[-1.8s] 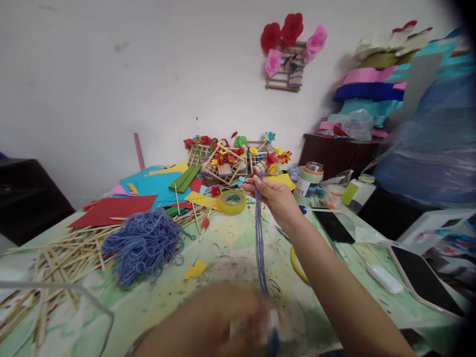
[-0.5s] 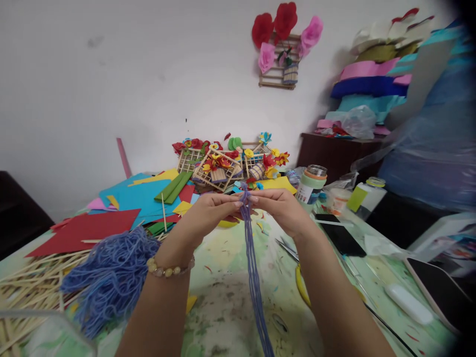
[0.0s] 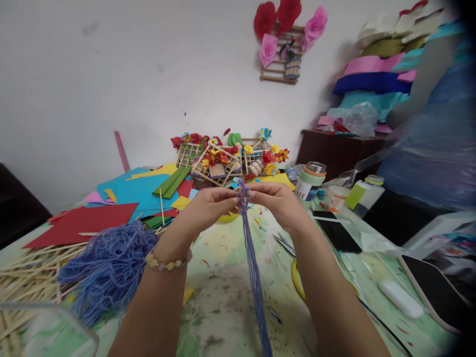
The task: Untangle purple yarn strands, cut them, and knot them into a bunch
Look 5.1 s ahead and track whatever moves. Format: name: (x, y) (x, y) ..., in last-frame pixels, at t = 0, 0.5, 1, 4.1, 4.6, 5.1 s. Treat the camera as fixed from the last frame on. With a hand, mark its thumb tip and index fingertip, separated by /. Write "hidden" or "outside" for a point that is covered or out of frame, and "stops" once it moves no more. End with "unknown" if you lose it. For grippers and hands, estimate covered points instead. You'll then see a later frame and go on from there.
bunch of long purple yarn strands: (254, 270) (249, 276) (254, 274) (217, 306) (237, 323) (231, 316)
left hand: (244, 200)/(245, 201) (246, 192)/(243, 195) (240, 182)/(237, 187) (185, 167)/(184, 173) (272, 226)/(267, 214) (246, 215)/(247, 211)
right hand: (248, 193)/(242, 191) (240, 196)/(241, 195) (241, 203)/(243, 197) (413, 286)/(412, 276) (267, 218)/(269, 217) (352, 133)/(347, 153)

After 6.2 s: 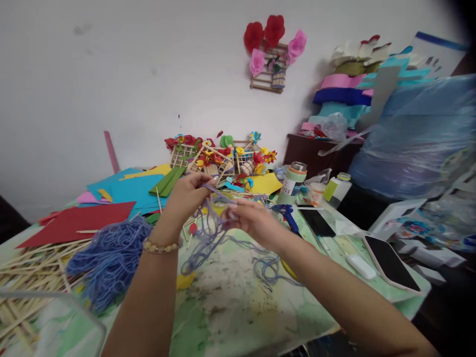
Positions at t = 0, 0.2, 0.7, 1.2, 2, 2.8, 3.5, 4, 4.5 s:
bunch of long purple yarn strands: (208, 238) (238, 239) (234, 189) (280, 175) (283, 205) (296, 243) (287, 228) (297, 171) (309, 239)
left hand: (217, 182)/(215, 184) (195, 174)/(191, 176) (146, 181)/(136, 178) (157, 189)/(157, 199) unknown
right hand: (228, 208)/(228, 215) (267, 195)/(262, 196) (337, 180)/(335, 180) (405, 159)/(413, 166) (428, 176)/(434, 181) (421, 104)/(418, 112) (425, 124)/(430, 126) (440, 153)/(449, 141) (419, 165)/(423, 158)

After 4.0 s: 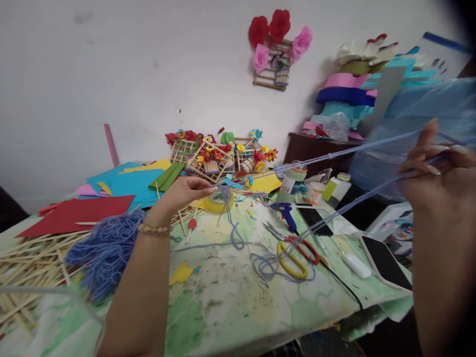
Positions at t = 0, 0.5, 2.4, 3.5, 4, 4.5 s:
bunch of long purple yarn strands: (297, 169) (307, 236) (321, 256) (246, 260) (209, 268) (212, 273)
left hand: (214, 189)/(211, 189) (146, 183)/(148, 189) (189, 177)/(189, 181) (164, 165)/(167, 168) (143, 175)/(147, 177) (208, 171)/(207, 172)
right hand: (441, 154)/(451, 142) (419, 166)/(425, 159) (373, 147)/(352, 164) unknown

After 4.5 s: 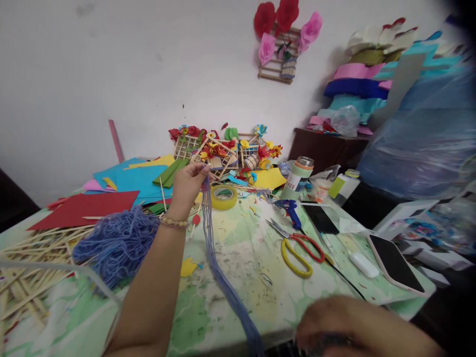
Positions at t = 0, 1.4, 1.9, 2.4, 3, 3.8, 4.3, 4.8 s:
bunch of long purple yarn strands: (216, 270) (218, 268) (217, 268) (216, 268) (216, 266) (235, 283) (232, 289) (228, 294)
left hand: (211, 166)/(211, 168) (220, 201)/(220, 203) unknown
right hand: (313, 350)/(303, 344) (226, 204)/(224, 199) (222, 199)/(222, 195) (219, 198)/(220, 194) (219, 199)/(221, 195) (225, 263)/(221, 270) (231, 293)/(216, 299) (240, 278)/(238, 284)

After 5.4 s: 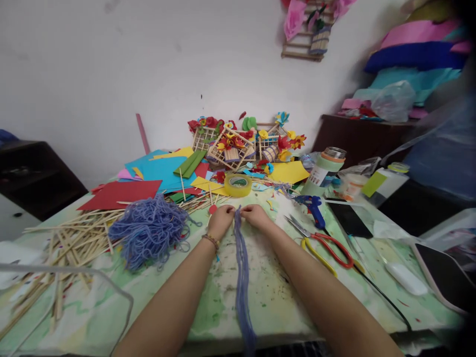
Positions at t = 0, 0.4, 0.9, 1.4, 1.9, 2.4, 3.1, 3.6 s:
bunch of long purple yarn strands: (243, 278) (243, 279) (243, 278) (243, 278) (243, 279) (247, 276) (247, 276) (250, 286)
left hand: (238, 208)/(235, 211) (238, 208)/(239, 210) (241, 211)/(238, 209) (240, 210)/(239, 210) (235, 206)/(235, 211) (234, 204)/(233, 207) (226, 199)/(225, 199) (224, 199)/(222, 200)
right hand: (238, 212)/(240, 215) (240, 210)/(240, 211) (239, 209)/(239, 208) (242, 208)/(240, 207) (243, 208)/(242, 207) (249, 204)/(247, 202) (248, 212)/(247, 208) (255, 208)/(253, 205)

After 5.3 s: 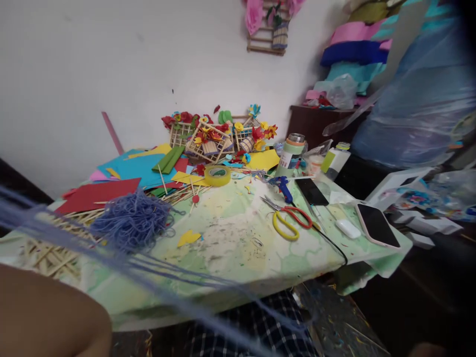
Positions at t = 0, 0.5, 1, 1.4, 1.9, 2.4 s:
bunch of long purple yarn strands: hidden (170, 276) (170, 277) (174, 271) (196, 236) (211, 239)

